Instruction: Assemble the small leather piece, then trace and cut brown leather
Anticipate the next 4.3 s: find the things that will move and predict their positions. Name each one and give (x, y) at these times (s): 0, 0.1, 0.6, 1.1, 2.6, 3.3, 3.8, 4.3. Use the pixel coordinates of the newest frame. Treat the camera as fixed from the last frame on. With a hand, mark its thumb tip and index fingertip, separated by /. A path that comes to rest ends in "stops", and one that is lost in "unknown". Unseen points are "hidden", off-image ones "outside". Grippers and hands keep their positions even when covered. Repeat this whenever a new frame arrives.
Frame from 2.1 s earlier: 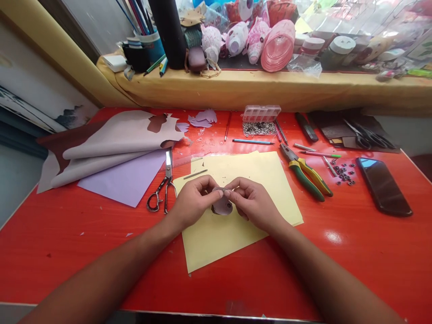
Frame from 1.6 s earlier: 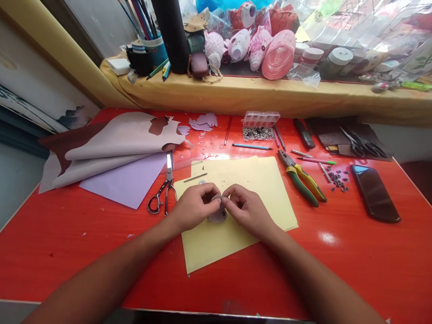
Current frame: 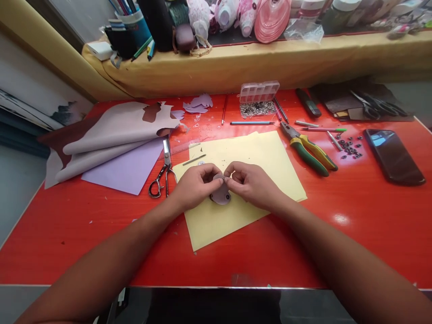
small grey-brown leather piece: (221, 193) (221, 194) (223, 190) (221, 186) (224, 184) (222, 187) (222, 181) (215, 177)
left hand: (225, 181)/(221, 182) (225, 182)/(221, 182) (227, 178)/(223, 178) (226, 173)/(220, 174) (220, 176)/(219, 176) (224, 176)/(221, 177) (222, 176)/(219, 174) (216, 174)/(218, 174)
right hand: (226, 180)/(228, 183) (227, 180)/(228, 183) (226, 177)/(229, 179) (225, 171)/(226, 173) (227, 175)/(225, 173) (227, 174)/(228, 177) (228, 178)/(225, 177) (225, 181)/(222, 178)

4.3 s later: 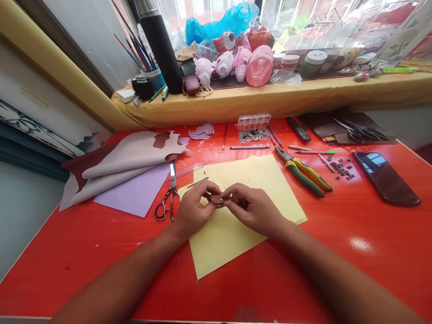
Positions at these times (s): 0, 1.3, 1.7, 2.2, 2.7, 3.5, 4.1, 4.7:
small grey-brown leather piece: (217, 199) (224, 213) (225, 216) (224, 218) (227, 210) (249, 171) (251, 171) (248, 172)
left hand: (218, 197)/(219, 197) (225, 201)/(223, 203) (225, 203)/(222, 205) (226, 204)/(223, 206) (228, 198)/(225, 201) (238, 194)/(239, 192) (245, 191)/(246, 193) (248, 191)/(250, 195)
right hand: (226, 203)/(223, 200) (229, 201)/(229, 204) (228, 203)/(229, 205) (231, 204)/(231, 207) (232, 199)/(235, 202) (257, 168)/(260, 171) (257, 169)/(259, 172) (253, 171)/(256, 175)

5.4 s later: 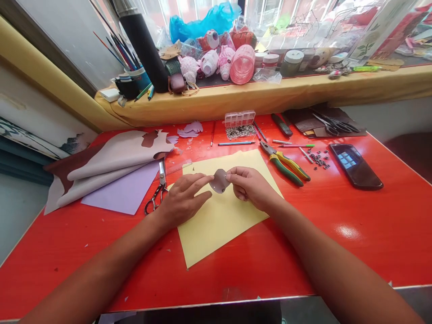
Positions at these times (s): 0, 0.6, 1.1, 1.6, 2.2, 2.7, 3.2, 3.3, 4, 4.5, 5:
small grey-brown leather piece: (219, 181) (216, 189) (219, 185) (219, 185) (218, 187) (217, 186) (216, 183) stops
right hand: (225, 176)/(230, 180) (220, 184)/(224, 189) (226, 181)/(226, 184) (227, 181)/(225, 182) (218, 190)/(215, 191) (215, 196)/(213, 194) (216, 190)/(215, 195) (216, 191)/(215, 194) stops

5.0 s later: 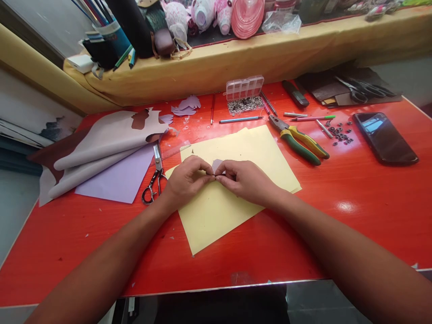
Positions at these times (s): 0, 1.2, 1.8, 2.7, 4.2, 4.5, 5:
left hand: (213, 175)/(212, 175) (211, 175)/(214, 174) (212, 174)/(211, 167) (212, 174)/(213, 165) stops
right hand: (220, 178)/(218, 179) (221, 178)/(221, 180) (218, 174)/(218, 174) (220, 175)/(216, 176) (220, 171)/(218, 170) (218, 177)/(216, 176) (219, 176)/(220, 178)

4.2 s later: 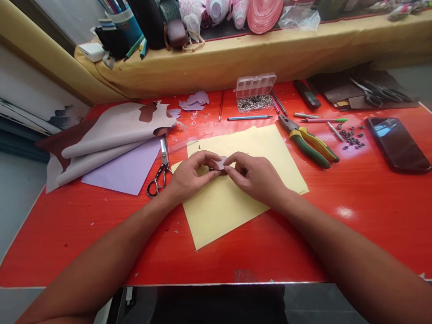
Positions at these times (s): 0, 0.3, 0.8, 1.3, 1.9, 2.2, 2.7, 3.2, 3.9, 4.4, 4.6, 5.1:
small grey-brown leather piece: (221, 164) (222, 163) (223, 163) (223, 163) (223, 164) (221, 165) (221, 164) (223, 166) (221, 168) (221, 169) stops
left hand: (219, 172)/(221, 160) (219, 172)/(221, 160) (219, 171)/(221, 161) (220, 172)/(221, 161) (219, 172)/(222, 162) (217, 172)/(222, 160) (217, 172)/(222, 160) (214, 173)/(223, 162) (212, 172)/(221, 162) (213, 172)/(221, 162) (213, 173)/(220, 163) (211, 176)/(221, 167)
right hand: (227, 169)/(225, 168) (225, 174)/(222, 173) (226, 173)/(226, 175) (226, 173)/(228, 176) (226, 174)/(226, 175) (224, 174)/(225, 175) (225, 173)/(225, 175) (229, 156)/(227, 152) (224, 160)/(222, 160) (227, 162)/(223, 161) (225, 165)/(224, 163) (225, 166)/(225, 166)

